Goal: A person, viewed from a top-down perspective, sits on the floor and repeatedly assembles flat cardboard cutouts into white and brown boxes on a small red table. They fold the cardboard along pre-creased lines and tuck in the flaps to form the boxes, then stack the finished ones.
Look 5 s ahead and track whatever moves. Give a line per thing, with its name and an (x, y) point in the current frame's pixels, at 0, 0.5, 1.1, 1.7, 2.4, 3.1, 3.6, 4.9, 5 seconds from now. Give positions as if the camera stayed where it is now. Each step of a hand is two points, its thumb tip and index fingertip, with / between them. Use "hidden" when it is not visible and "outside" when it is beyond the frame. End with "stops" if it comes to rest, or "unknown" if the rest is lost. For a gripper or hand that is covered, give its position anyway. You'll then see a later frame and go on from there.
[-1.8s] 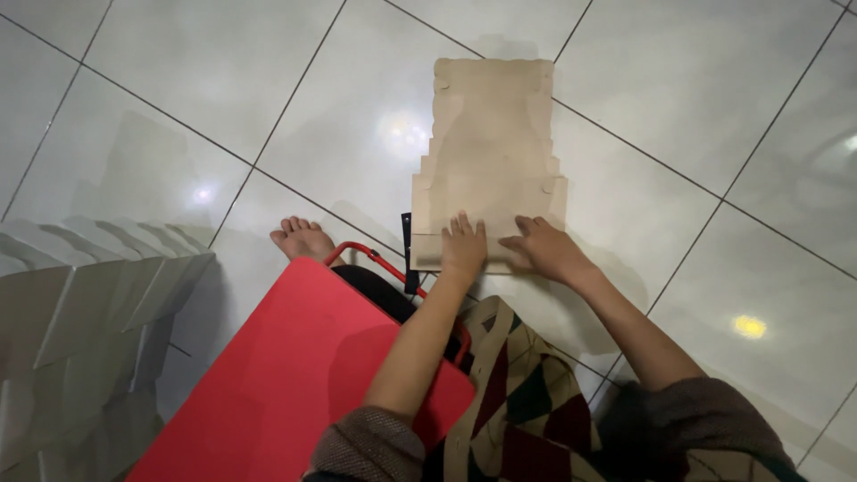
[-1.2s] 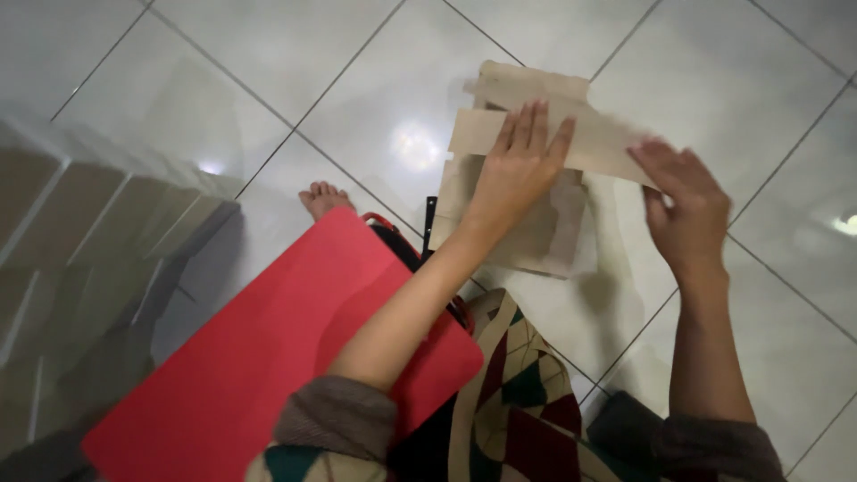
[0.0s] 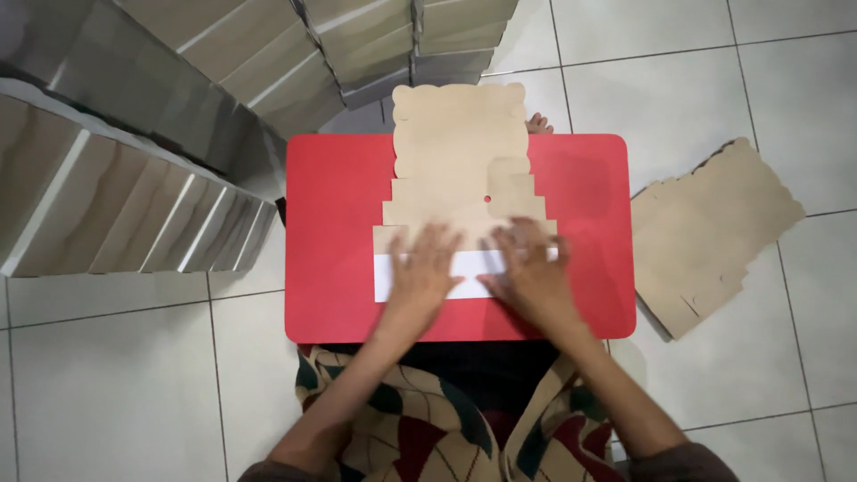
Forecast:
white and brown cardboard box cutout: (463, 201) (467, 203) (484, 225) (475, 225) (469, 227) (476, 242) (473, 241) (461, 220) (457, 215)
left hand: (465, 280)/(461, 235) (450, 312)/(433, 258) (440, 254)/(442, 214) (471, 244)/(463, 201) (458, 187)/(459, 152) (449, 218)/(445, 182) (405, 259)/(349, 220) (460, 300)/(436, 231) (492, 330)/(453, 236)
right hand: (480, 274)/(492, 231) (507, 284)/(523, 249) (582, 249)/(586, 244) (518, 218)/(537, 184) (466, 227)/(504, 157) (514, 209)/(519, 174) (553, 241)/(578, 203) (551, 260)/(538, 221) (507, 266)/(487, 219)

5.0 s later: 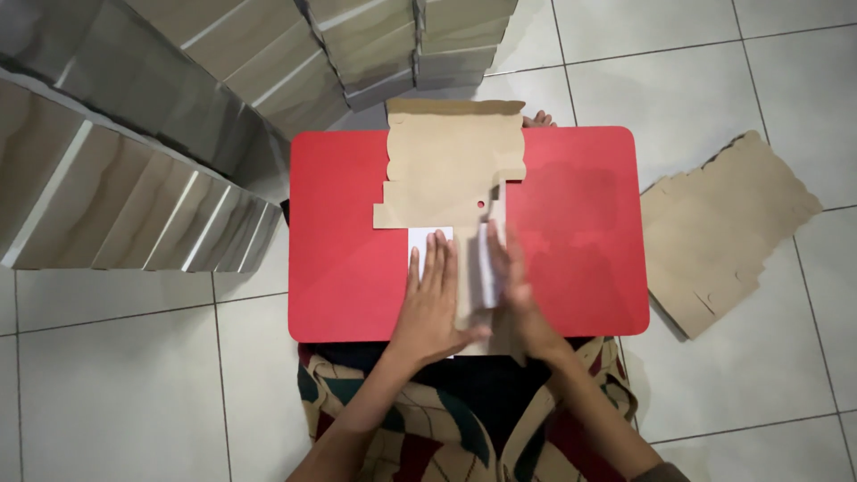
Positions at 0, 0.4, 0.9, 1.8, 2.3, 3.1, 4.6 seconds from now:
white and brown cardboard box cutout: (458, 221) (463, 228) (470, 237) (475, 252) (487, 237) (510, 230) (470, 213)
left hand: (494, 336)/(454, 242) (365, 247)/(340, 204) (480, 279)/(447, 218) (454, 183)/(445, 140) (491, 148)/(489, 125) (549, 146)/(550, 136) (573, 307)/(586, 306)
right hand: (509, 271)/(488, 224) (610, 240)/(598, 199) (512, 255)/(509, 204) (497, 189)/(503, 145) (546, 133)/(573, 105) (569, 140)/(614, 120) (586, 201)/(583, 140)

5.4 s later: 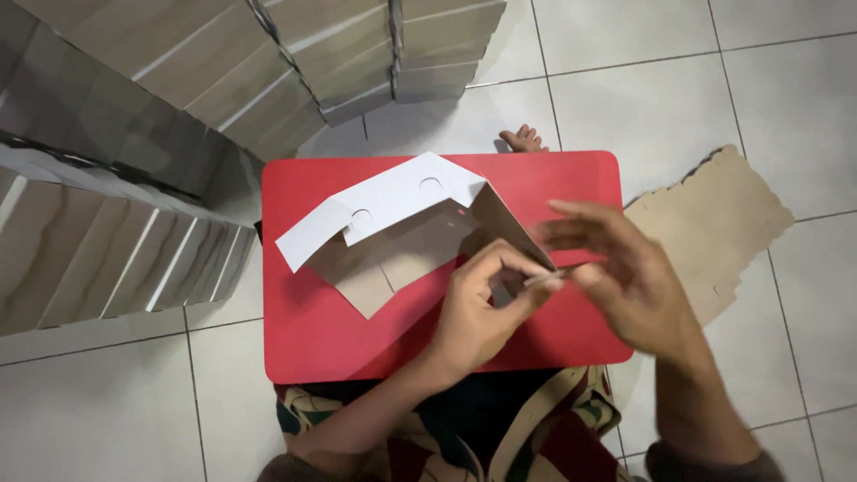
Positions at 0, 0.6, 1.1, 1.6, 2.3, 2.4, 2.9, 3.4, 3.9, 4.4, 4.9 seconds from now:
white and brown cardboard box cutout: (415, 234) (416, 228) (403, 227) (402, 229) (383, 242) (384, 246) (381, 251) (396, 249) (405, 255) (437, 249) (426, 244)
left hand: (550, 281)/(538, 284) (517, 278)/(512, 279) (520, 269)/(521, 280) (518, 268)/(526, 277) (470, 329)/(470, 323) (459, 341)/(460, 334) (445, 346)/(449, 333) (455, 270)/(455, 255) (430, 283)/(426, 258) (355, 231)/(353, 228) (415, 236)/(425, 232)
right hand: (570, 267)/(549, 211) (547, 263)/(549, 222) (535, 269)/(518, 223) (531, 274)/(510, 224) (490, 313)/(463, 269) (487, 301)/(465, 265) (426, 278)/(408, 192) (422, 276)/(413, 211) (451, 278)/(437, 226) (468, 251)/(461, 203) (451, 257)/(453, 200)

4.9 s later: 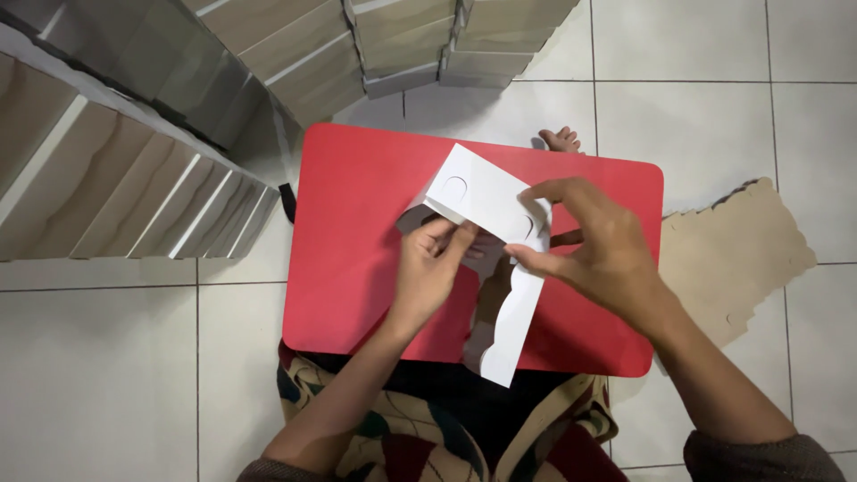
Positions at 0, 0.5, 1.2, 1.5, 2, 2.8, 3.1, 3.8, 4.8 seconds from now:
white and brown cardboard box cutout: (489, 234) (487, 224) (489, 210) (489, 211) (476, 205) (483, 248) (498, 246) (506, 249) (503, 252)
left hand: (477, 224)/(485, 222) (506, 253)/(513, 229) (504, 233)/(501, 199) (506, 231)/(500, 193) (499, 224)/(499, 197) (433, 175)/(441, 172) (467, 202)/(462, 191) (481, 197)/(478, 192) (478, 204)/(476, 194)
right hand: (515, 252)/(528, 194) (513, 239)/(535, 204) (539, 227)/(549, 229) (539, 229)/(547, 237) (525, 241)/(521, 234) (490, 226)/(505, 194) (495, 202)/(497, 189) (509, 195)/(507, 189) (500, 197)/(507, 201)

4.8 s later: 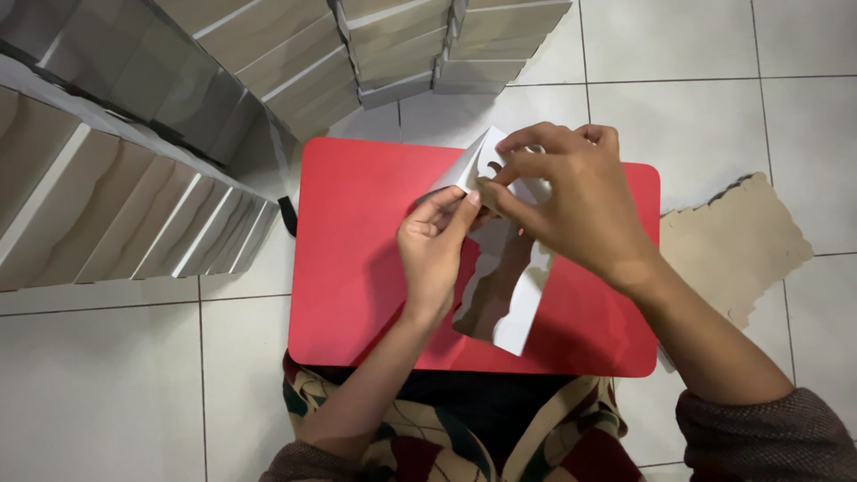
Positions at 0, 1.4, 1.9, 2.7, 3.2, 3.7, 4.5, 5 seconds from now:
white and brown cardboard box cutout: (498, 241) (498, 229) (473, 175) (489, 188) (483, 209) (462, 208) (454, 208) (455, 203)
left hand: (473, 196)/(470, 187) (417, 160)/(458, 161) (515, 263)/(511, 267) (544, 295)/(537, 283) (481, 236)/(476, 261) (499, 240)/(495, 261) stops
right hand: (493, 187)/(499, 191) (536, 296)/(622, 288) (607, 268)/(613, 146) (595, 220)/(580, 147) (562, 238)/(562, 251) (519, 242)/(537, 260) (513, 243)/(530, 261) (511, 241)/(530, 257)

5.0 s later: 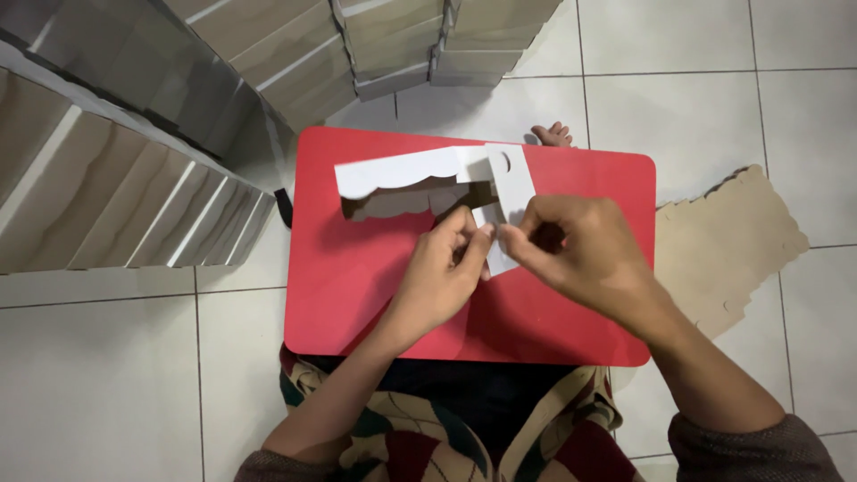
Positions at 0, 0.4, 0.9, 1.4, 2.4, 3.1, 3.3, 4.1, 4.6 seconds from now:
white and brown cardboard box cutout: (449, 194) (448, 195) (456, 193) (449, 192) (480, 217) (474, 221) (471, 221) (467, 212) (508, 206)
left hand: (487, 230)/(488, 249) (484, 229)/(486, 249) (484, 228)/(488, 245) (469, 214)/(493, 237) (489, 206)/(491, 206) (498, 231)/(479, 204) (501, 233)/(482, 204) (508, 250)/(511, 193) (451, 222)/(413, 144)
right hand: (504, 231)/(523, 247) (503, 233)/(519, 252) (498, 233)/(516, 248) (486, 248)/(503, 238) (514, 224)/(541, 203) (519, 204)/(528, 205) (514, 204)/(520, 199) (544, 166)/(539, 147) (551, 185)/(567, 158)

